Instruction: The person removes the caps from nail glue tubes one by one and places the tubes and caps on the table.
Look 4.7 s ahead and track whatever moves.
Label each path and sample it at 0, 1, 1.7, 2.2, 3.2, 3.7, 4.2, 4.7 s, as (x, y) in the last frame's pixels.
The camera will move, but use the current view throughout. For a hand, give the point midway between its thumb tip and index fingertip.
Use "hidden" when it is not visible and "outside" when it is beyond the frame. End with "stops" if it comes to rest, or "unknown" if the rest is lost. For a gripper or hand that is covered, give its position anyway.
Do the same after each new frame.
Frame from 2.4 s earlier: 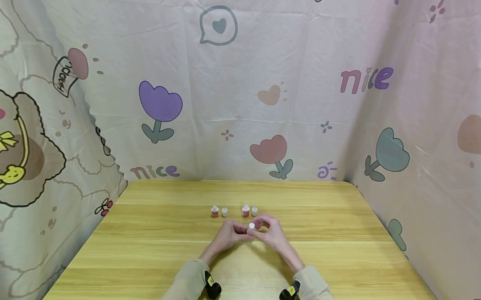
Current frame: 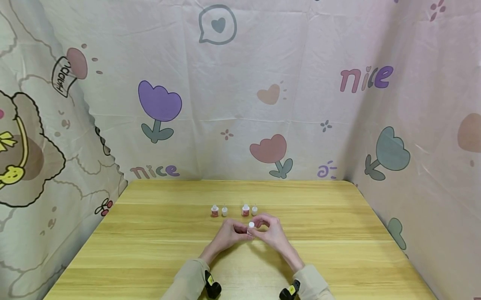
white nail glue cap with brush: (251, 225) (252, 223) (254, 221) (256, 220) (267, 212) (270, 211) stops
right hand: (246, 229) (246, 228) (248, 224) (250, 222) (265, 213) (269, 212) stops

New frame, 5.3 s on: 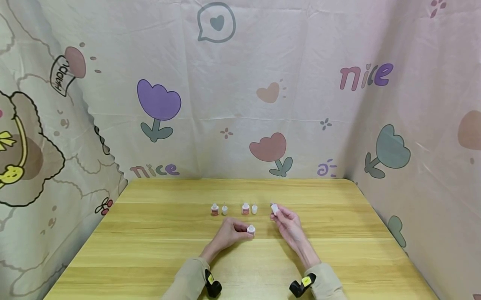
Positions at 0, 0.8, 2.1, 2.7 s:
small white nail glue bottle with pink label: (251, 230) (254, 229) (271, 215) (274, 212)
white nail glue cap with brush: (275, 209) (279, 210) (285, 212) (284, 211)
left hand: (249, 236) (252, 235) (269, 219) (273, 214)
right hand: (271, 211) (275, 212) (280, 215) (280, 214)

